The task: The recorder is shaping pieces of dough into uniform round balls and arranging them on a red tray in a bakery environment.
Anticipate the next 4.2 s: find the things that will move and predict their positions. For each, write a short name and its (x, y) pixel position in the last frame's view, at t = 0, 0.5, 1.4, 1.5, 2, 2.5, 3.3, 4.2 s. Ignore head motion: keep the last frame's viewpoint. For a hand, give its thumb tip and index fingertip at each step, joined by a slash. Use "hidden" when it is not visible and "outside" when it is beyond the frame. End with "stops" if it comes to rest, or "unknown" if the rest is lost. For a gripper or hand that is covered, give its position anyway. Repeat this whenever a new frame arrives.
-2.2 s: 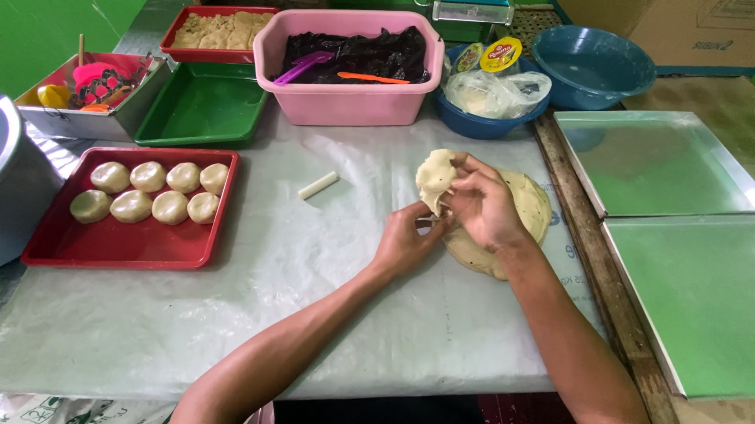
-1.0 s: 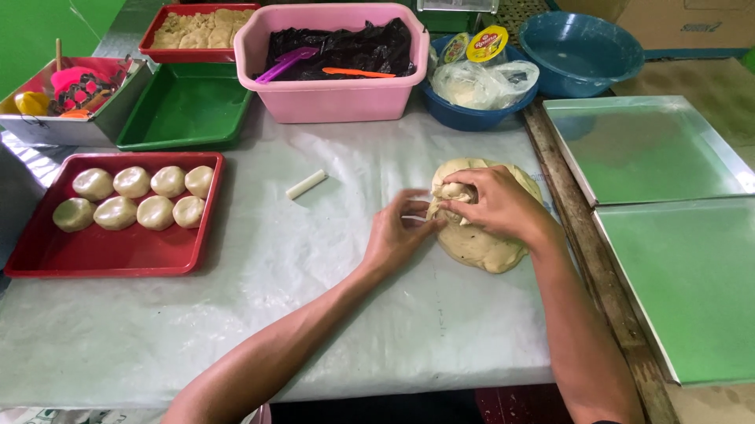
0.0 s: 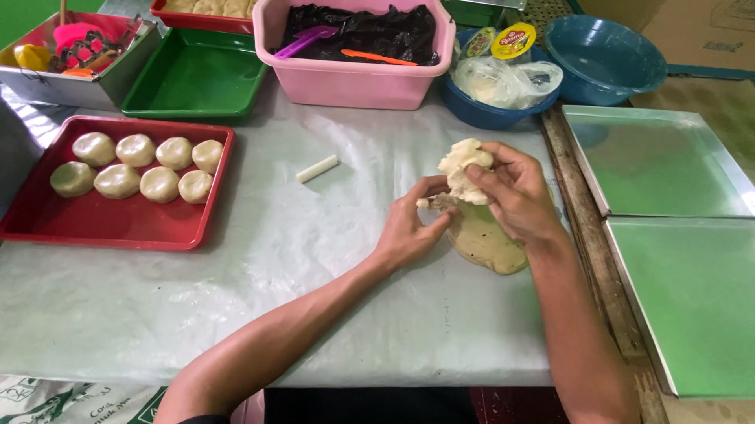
small piece of pale dough: (466, 170) (424, 179) (382, 176) (383, 180) (381, 176) (388, 185) (426, 202) (392, 187)
left hand: (454, 212)/(450, 178) (415, 175)/(420, 147) (383, 146)/(384, 190) (387, 157)/(389, 194) (406, 167)/(407, 173) (413, 181)/(406, 200) (447, 217)/(443, 205) (416, 173)/(421, 167)
right hand: (470, 168)/(469, 148) (448, 197)/(436, 164) (415, 226)/(409, 224) (412, 214)/(408, 207) (412, 207)/(411, 194) (429, 210)/(431, 201) (429, 191)/(431, 178) (430, 181)/(430, 165)

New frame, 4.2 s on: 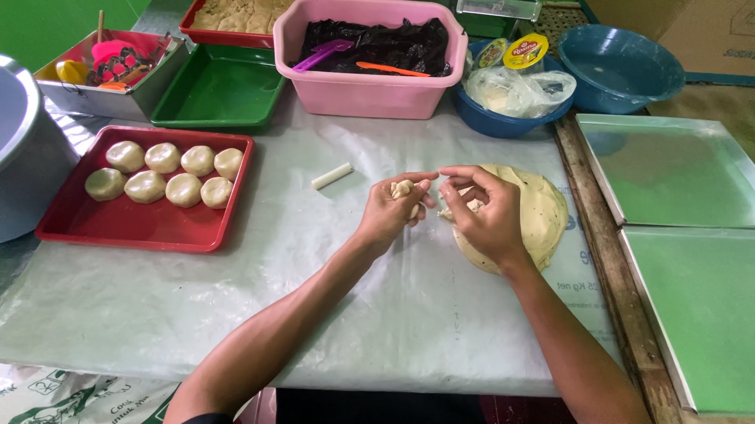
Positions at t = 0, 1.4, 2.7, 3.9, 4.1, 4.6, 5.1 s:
small piece of pale dough: (405, 194) (473, 191) (399, 198) (411, 203) (410, 206) (418, 207) (408, 198)
left hand: (428, 181)/(433, 174) (405, 176)/(451, 192) (427, 185)/(417, 206) (440, 195)/(437, 198) (450, 207)/(441, 207) (445, 207)/(448, 196) (435, 194)/(438, 199)
right hand: (441, 188)/(441, 173) (456, 166)/(465, 206) (440, 233)/(444, 214) (426, 212)/(435, 195) (427, 221)/(412, 210) (457, 199)/(439, 201) (464, 188)/(448, 197)

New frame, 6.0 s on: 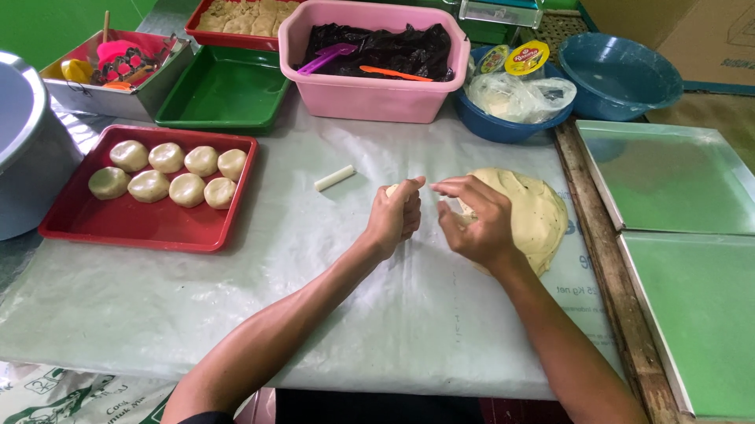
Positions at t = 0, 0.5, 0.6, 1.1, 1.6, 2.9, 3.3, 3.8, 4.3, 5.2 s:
small piece of pale dough: (395, 191) (430, 195) (438, 196) (478, 201) (409, 209) (413, 203) (410, 207) (405, 214) (385, 211) (454, 217)
left hand: (424, 178)/(399, 211) (382, 162)/(434, 177) (379, 163)/(446, 186) (412, 177)/(448, 193) (404, 169)/(425, 173) (387, 166)/(425, 187) (395, 167)/(436, 190) (382, 186)/(399, 147) (362, 174)/(360, 125) (468, 294)/(446, 161)
right hand: (440, 197)/(431, 190) (402, 212)/(400, 183) (402, 208)/(402, 185) (458, 168)/(454, 211) (437, 194)/(405, 169) (402, 217)/(407, 176) (413, 203)/(408, 196) (386, 224)/(380, 142) (388, 227)/(376, 145) (498, 156)/(458, 108)

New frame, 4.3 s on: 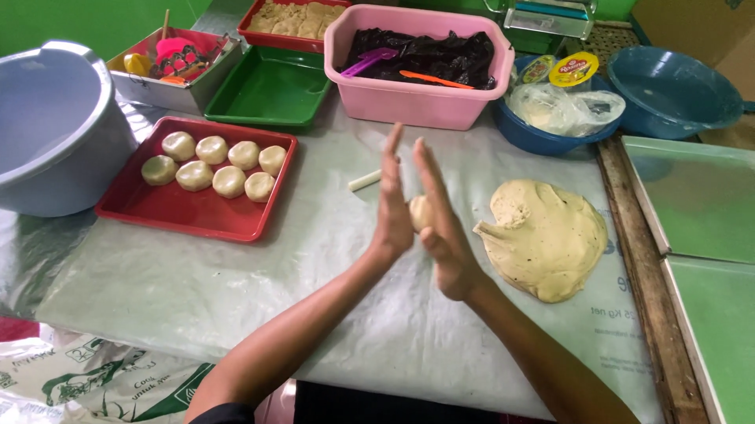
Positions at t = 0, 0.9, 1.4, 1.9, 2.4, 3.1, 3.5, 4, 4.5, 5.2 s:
small piece of pale dough: (421, 213) (492, 224) (417, 202) (445, 213) (477, 225) (454, 210) (452, 210) (451, 209) (430, 185) (444, 213)
left hand: (400, 175)/(400, 127) (503, 303)/(487, 167) (403, 156)/(376, 114) (490, 256)/(467, 147) (491, 271)/(463, 159) (465, 211)/(437, 157) (451, 201)/(428, 136) (474, 206)/(460, 221) (446, 160)/(448, 195) (464, 206)/(438, 155)
right hand: (427, 229)/(417, 147) (543, 165)/(502, 115) (469, 196)/(425, 160) (477, 189)/(451, 158) (518, 178)/(479, 125) (493, 194)/(466, 137) (449, 190)/(434, 156) (493, 196)/(471, 133) (418, 218)/(433, 156) (413, 226)/(416, 183)

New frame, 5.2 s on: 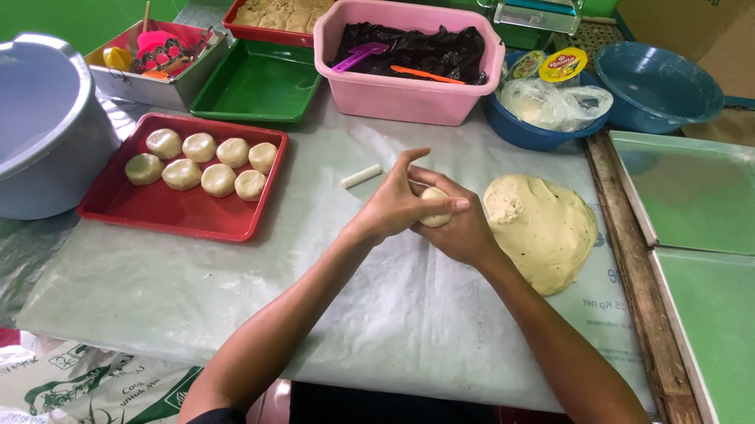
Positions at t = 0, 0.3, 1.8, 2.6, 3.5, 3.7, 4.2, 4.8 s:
small piece of pale dough: (434, 206) (441, 196) (445, 195) (449, 185) (420, 195) (418, 192) stops
left hand: (454, 199)/(427, 148) (451, 198)/(421, 148) (451, 185)/(430, 158) (463, 207)/(449, 164) (451, 215)/(436, 203) (452, 215)/(436, 204) (448, 208)/(437, 198) (450, 209)/(438, 194)
right hand: (403, 220)/(406, 176) (408, 208)/(418, 179) (410, 204)/(417, 175) (421, 193)/(430, 171) (417, 199)/(406, 178) (412, 203)/(407, 176) (411, 204)/(409, 168) (420, 198)/(411, 170)

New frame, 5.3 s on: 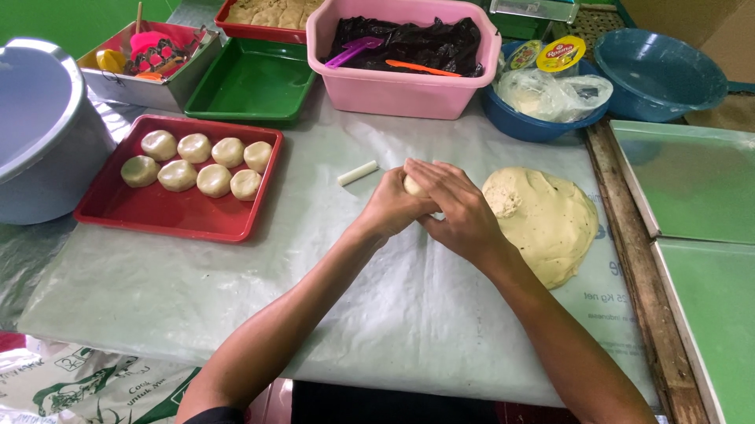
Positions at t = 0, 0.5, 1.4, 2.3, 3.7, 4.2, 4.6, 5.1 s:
small piece of pale dough: (413, 185) (415, 186) (415, 188) (410, 185) (429, 179) (441, 190) (441, 190) (449, 188)
left hand: (454, 205)/(435, 191) (456, 206)/(438, 191) (452, 207)/(438, 192) (445, 199)/(433, 193) (437, 167)/(411, 140) (452, 181)/(420, 147) (452, 180)/(419, 151) (458, 184)/(425, 154)
right hand: (409, 198)/(404, 169) (416, 193)/(408, 173) (411, 198)/(404, 172) (407, 200)/(400, 172) (410, 198)/(419, 157) (409, 205)/(418, 169) (408, 201)/(419, 172) (421, 194)/(429, 171)

